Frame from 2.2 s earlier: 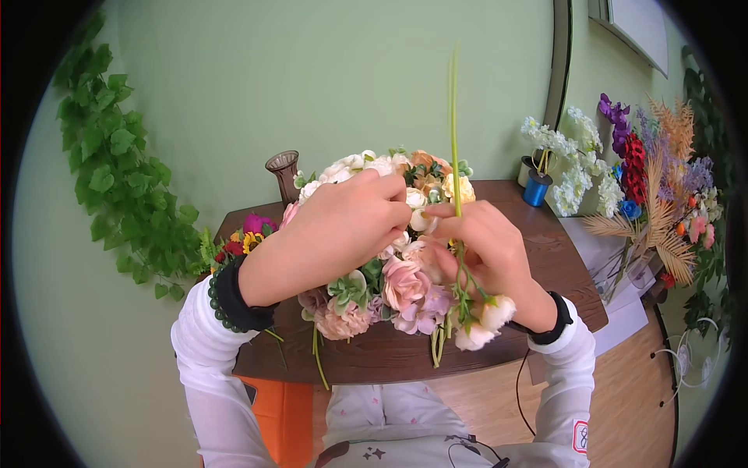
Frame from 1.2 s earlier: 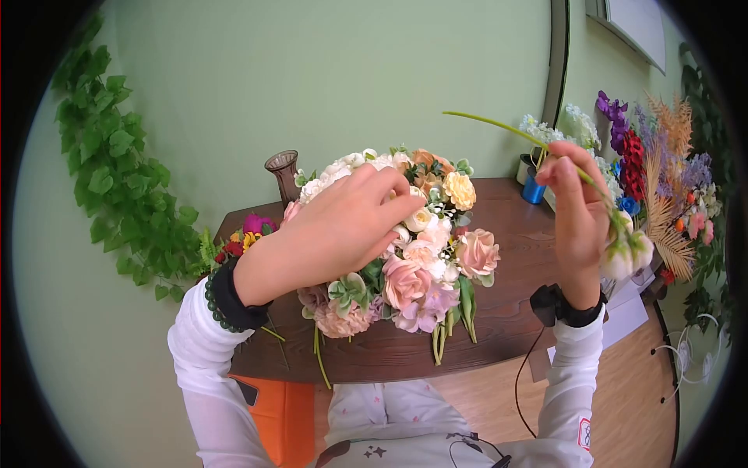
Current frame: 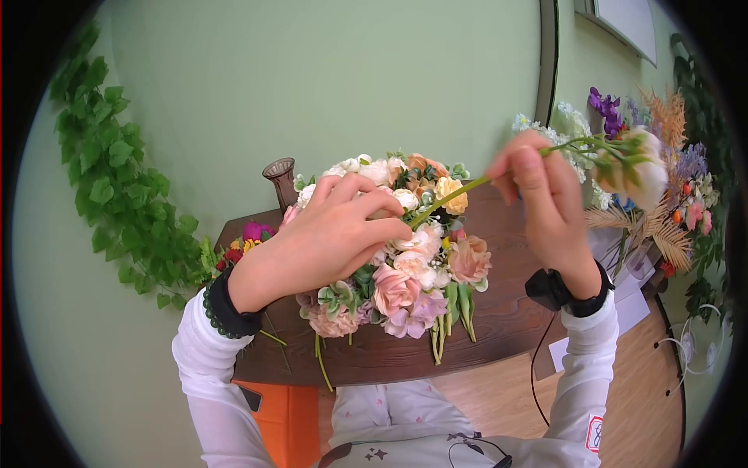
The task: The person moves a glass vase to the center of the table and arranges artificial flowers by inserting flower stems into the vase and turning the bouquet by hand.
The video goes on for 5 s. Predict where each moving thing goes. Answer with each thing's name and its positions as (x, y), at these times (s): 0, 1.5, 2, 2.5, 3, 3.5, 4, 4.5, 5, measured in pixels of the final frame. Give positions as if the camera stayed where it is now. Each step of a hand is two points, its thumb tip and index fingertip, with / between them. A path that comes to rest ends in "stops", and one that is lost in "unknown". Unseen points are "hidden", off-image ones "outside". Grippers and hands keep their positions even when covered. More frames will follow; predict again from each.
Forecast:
pale pink two-bloom flower stem: (538, 156) (466, 170) (445, 196) (437, 191) (416, 199) (401, 208) (418, 209) (408, 210) (403, 214)
left hand: (374, 247)/(400, 238) (221, 251)/(229, 253) unknown
right hand: (525, 147)/(496, 174) (434, 191)/(431, 202) (418, 220)/(415, 207) (466, 206)/(455, 143) (441, 216)/(422, 192) (417, 222)/(413, 214) (439, 224)/(434, 217) (428, 230)/(421, 220) (425, 236)/(419, 220)

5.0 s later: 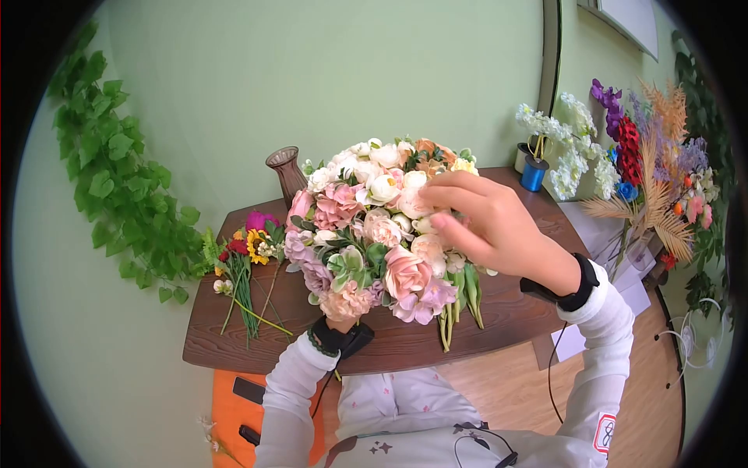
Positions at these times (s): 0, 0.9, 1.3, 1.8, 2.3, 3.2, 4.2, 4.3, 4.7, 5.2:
right hand: (442, 217)/(435, 202) (443, 233)/(437, 215) (469, 245)/(466, 192) (471, 214)/(462, 195) (469, 250)/(466, 245) (465, 188)/(461, 185) (509, 185)/(498, 170) (519, 218)/(513, 198) (462, 265)/(480, 219) (499, 259)/(500, 237)

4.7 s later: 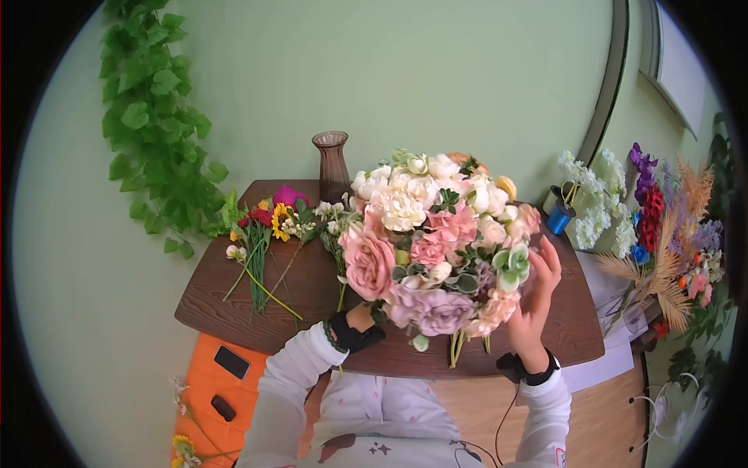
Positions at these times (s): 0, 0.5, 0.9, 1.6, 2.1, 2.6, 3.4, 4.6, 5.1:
pale pink two-bloom flower stem: (337, 246) (337, 246) (341, 244) (303, 189) (386, 278) (567, 362) (512, 267) (560, 242) (516, 264)
right hand: (505, 289)/(531, 251) (530, 290)/(534, 271) (504, 320)/(505, 309) (498, 330)/(490, 327) (474, 363)/(459, 350) (556, 353)/(537, 361) (464, 302)/(477, 272) (537, 246)/(540, 234) (472, 289)/(487, 273)

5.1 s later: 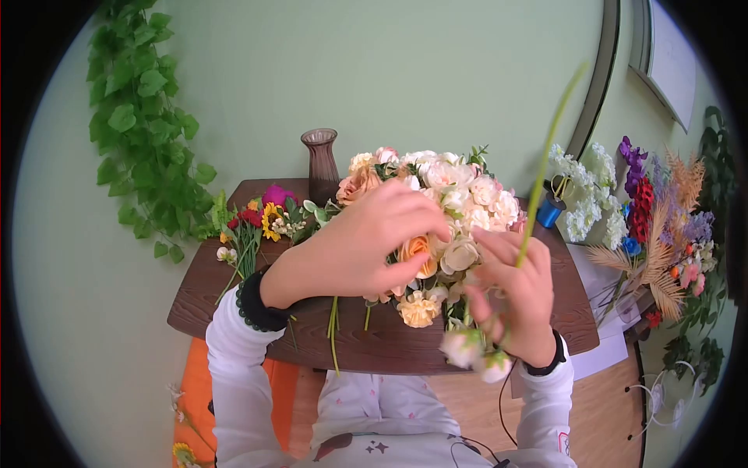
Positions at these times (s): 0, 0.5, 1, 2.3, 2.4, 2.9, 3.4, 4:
pale pink two-bloom flower stem: (520, 260) (509, 245) (519, 258) (632, 243) (613, 253) (578, 255) (556, 256) (519, 252)
left hand: (418, 248)/(438, 232) (427, 263)/(442, 235) (422, 251)/(428, 232) (430, 266)/(423, 209) (430, 266)/(423, 208) (426, 259)/(419, 218) (427, 266)/(421, 208) (425, 266)/(421, 209)
right hand: (472, 285)/(487, 269) (460, 263)/(476, 262) (483, 276)/(497, 279) (673, 250)/(643, 245) (656, 258)/(626, 252) (585, 250)/(568, 257) (546, 254)/(534, 258) (500, 246)/(500, 238)

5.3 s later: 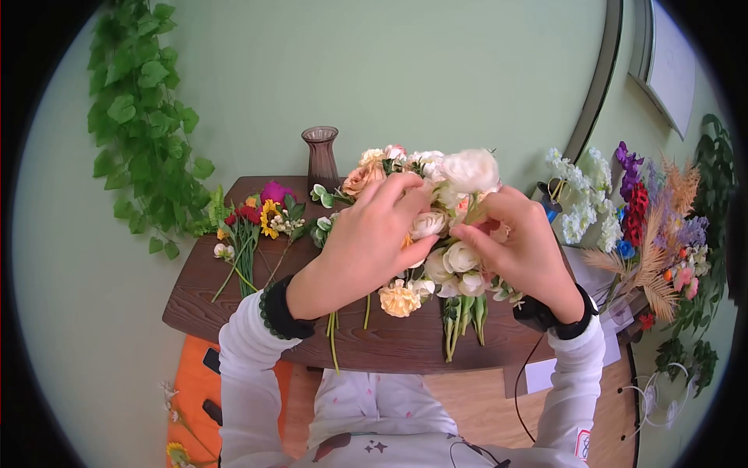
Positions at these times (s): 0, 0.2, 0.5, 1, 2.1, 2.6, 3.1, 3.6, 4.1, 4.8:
pale pink two-bloom flower stem: (470, 208) (467, 202) (491, 184) (469, 203) (470, 237) (475, 241) (477, 246) (473, 242) (479, 242) (481, 232)
left hand: (427, 239)/(421, 210) (428, 237)/(422, 209) (340, 205)/(339, 193) unknown
right hand: (465, 231)/(477, 228) (462, 224)/(476, 224) (478, 202)/(489, 209) (472, 222)/(483, 223) (487, 250)/(463, 228) (475, 271)/(480, 248) (473, 279)/(482, 261) (470, 252)/(478, 228) (487, 251)/(482, 233) (482, 232)/(485, 220)

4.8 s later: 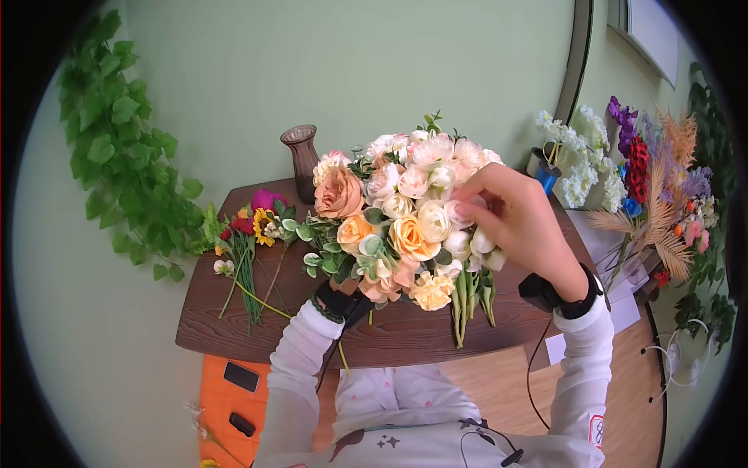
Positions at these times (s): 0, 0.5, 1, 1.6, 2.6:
pale pink two-bloom flower stem: (465, 213) (470, 214) (481, 218) stops
right hand: (467, 213)/(468, 199) (478, 234)/(483, 226) (489, 258)/(494, 235) (480, 236)/(487, 208) (472, 242)/(471, 230)

